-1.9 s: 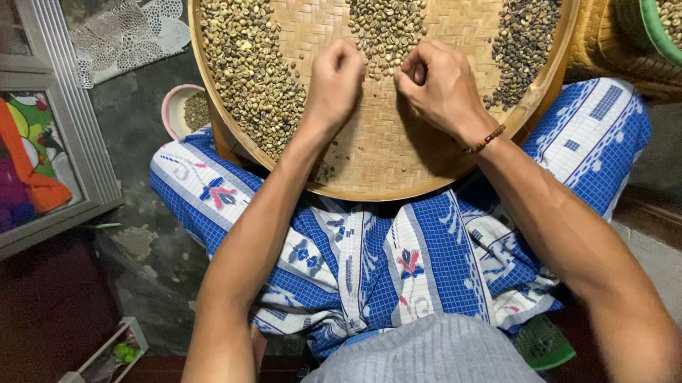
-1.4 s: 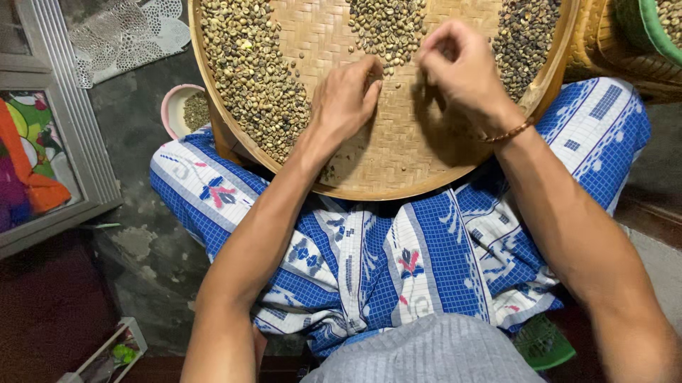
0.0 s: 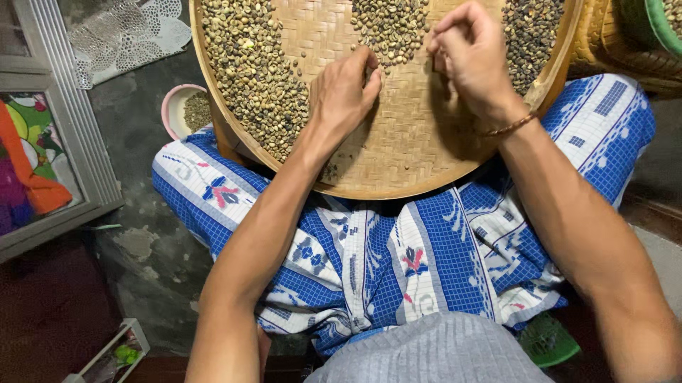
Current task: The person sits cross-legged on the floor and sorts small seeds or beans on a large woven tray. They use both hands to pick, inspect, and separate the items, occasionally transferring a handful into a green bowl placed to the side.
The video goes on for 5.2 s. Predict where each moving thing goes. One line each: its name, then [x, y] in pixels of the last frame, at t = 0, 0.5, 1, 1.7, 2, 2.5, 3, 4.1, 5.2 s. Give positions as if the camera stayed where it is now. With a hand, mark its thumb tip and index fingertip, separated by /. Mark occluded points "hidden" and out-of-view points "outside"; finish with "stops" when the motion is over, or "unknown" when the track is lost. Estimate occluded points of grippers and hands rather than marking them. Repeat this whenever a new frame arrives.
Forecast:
left hand: [375, 70]/[371, 67] [354, 42]/[360, 52] [382, 76]/[381, 75] [374, 67]/[370, 61] [377, 63]/[373, 69] [376, 64]/[376, 66] [385, 69]/[384, 77] [393, 59]/[392, 62] [385, 55]/[379, 58]
right hand: [437, 33]/[433, 24] [407, 72]/[407, 55] [414, 64]/[417, 59] [406, 74]/[400, 60] [416, 62]/[413, 56] [404, 72]/[409, 67] [433, 91]/[431, 88] [425, 70]/[426, 68] [418, 51]/[419, 50]

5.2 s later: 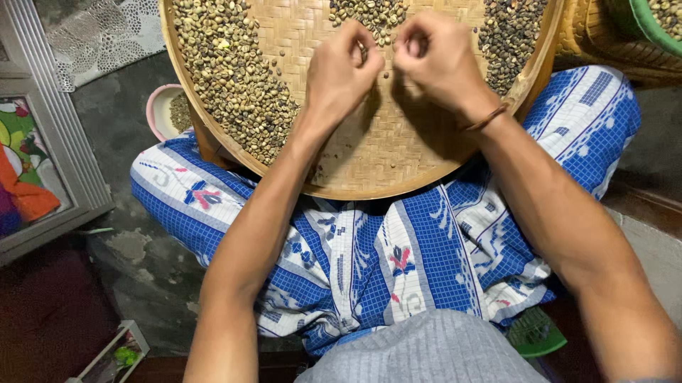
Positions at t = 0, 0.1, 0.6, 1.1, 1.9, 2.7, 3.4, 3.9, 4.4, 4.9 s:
left hand: [370, 48]/[364, 52] [357, 30]/[353, 45] [381, 69]/[378, 66] [370, 58]/[366, 51] [363, 42]/[361, 49] [333, 24]/[332, 40] [367, 64]/[366, 62] [344, 41]/[344, 46] [363, 50]/[365, 53] [362, 37]/[359, 46]
right hand: [403, 43]/[404, 42] [420, 30]/[417, 30] [407, 56]/[409, 52] [405, 54]/[394, 38] [424, 55]/[426, 55] [426, 39]/[426, 32] [406, 36]/[399, 30] [401, 51]/[396, 43] [401, 47]/[401, 42] [398, 51]/[404, 49]

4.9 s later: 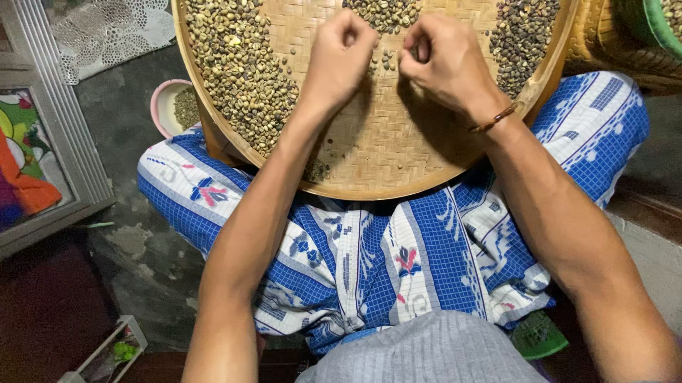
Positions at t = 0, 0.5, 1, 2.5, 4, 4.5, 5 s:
small pile of unsorted coffee beans: [384, 13] [384, 13] [384, 13] [384, 13] outside [397, 4] [400, 15]
left hand: [371, 31]/[367, 40] [377, 38]/[377, 37] [386, 68]/[382, 66] outside [378, 75]/[371, 56] [387, 68]/[374, 21] [413, 87]/[404, 24]
right hand: [407, 47]/[412, 45] [411, 55]/[415, 51] [436, 32]/[435, 31] outside [404, 76]/[392, 54] [415, 66]/[402, 46] [428, 61]/[433, 54]

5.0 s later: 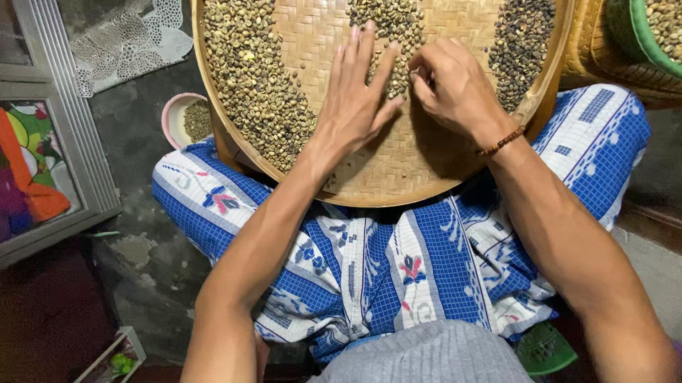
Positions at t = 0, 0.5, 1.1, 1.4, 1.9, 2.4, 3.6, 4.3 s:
left hand: [402, 98]/[392, 40] [392, 103]/[381, 95] [385, 101]/[381, 100] [399, 84]/[395, 81] [398, 87]/[395, 89] [384, 91]/[385, 89] [400, 99]/[394, 92] [389, 71]/[390, 69]
right hand: [416, 75]/[420, 68] [423, 70]/[425, 65] [422, 69]/[428, 68] [444, 58]/[448, 54] [423, 106]/[430, 103] [431, 76]/[441, 71] [436, 53]/[441, 50] [436, 52]/[440, 49]

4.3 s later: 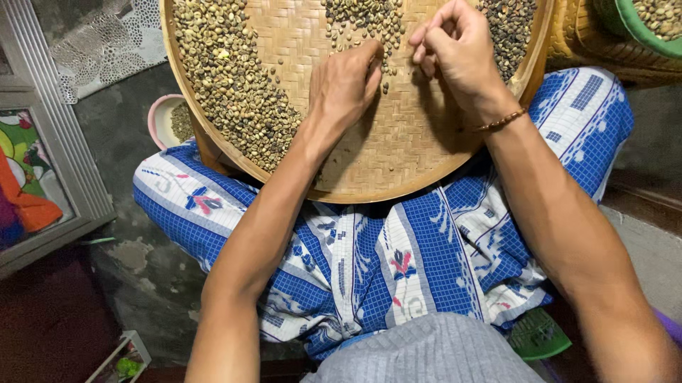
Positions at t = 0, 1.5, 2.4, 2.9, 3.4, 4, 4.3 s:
left hand: [373, 59]/[374, 58] [357, 46]/[360, 54] [366, 76]/[365, 77] [367, 84]/[365, 81] [374, 85]/[371, 86] [350, 52]/[350, 57] [360, 74]/[360, 68]
right hand: [419, 38]/[423, 34] [392, 72]/[398, 67] [398, 74]/[399, 69] [403, 66]/[403, 63] [423, 44]/[425, 44] [412, 36]/[415, 35] [395, 76]/[387, 68]

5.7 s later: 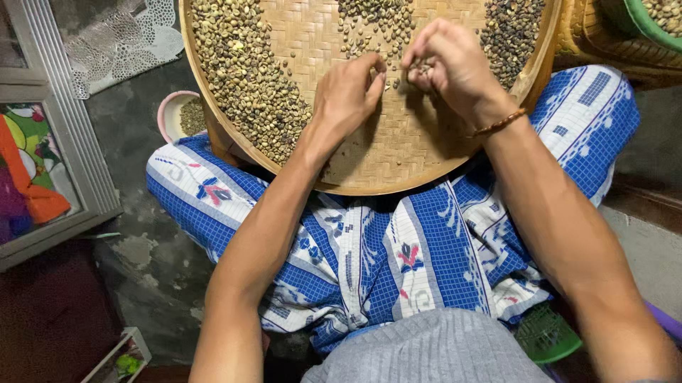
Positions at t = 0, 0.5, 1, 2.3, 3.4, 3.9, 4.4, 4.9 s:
left hand: [375, 77]/[378, 76] [348, 73]/[353, 70] [361, 74]/[360, 77] [361, 63]/[358, 72] [379, 71]/[376, 66] [350, 39]/[349, 45] [367, 68]/[352, 64] [344, 52]/[335, 47]
right hand: [420, 45]/[420, 48] [396, 81]/[399, 81] [422, 40]/[424, 36] [388, 65]/[393, 59] [407, 53]/[406, 49] [399, 62]/[401, 58] [397, 69]/[403, 66] [404, 41]/[400, 36]

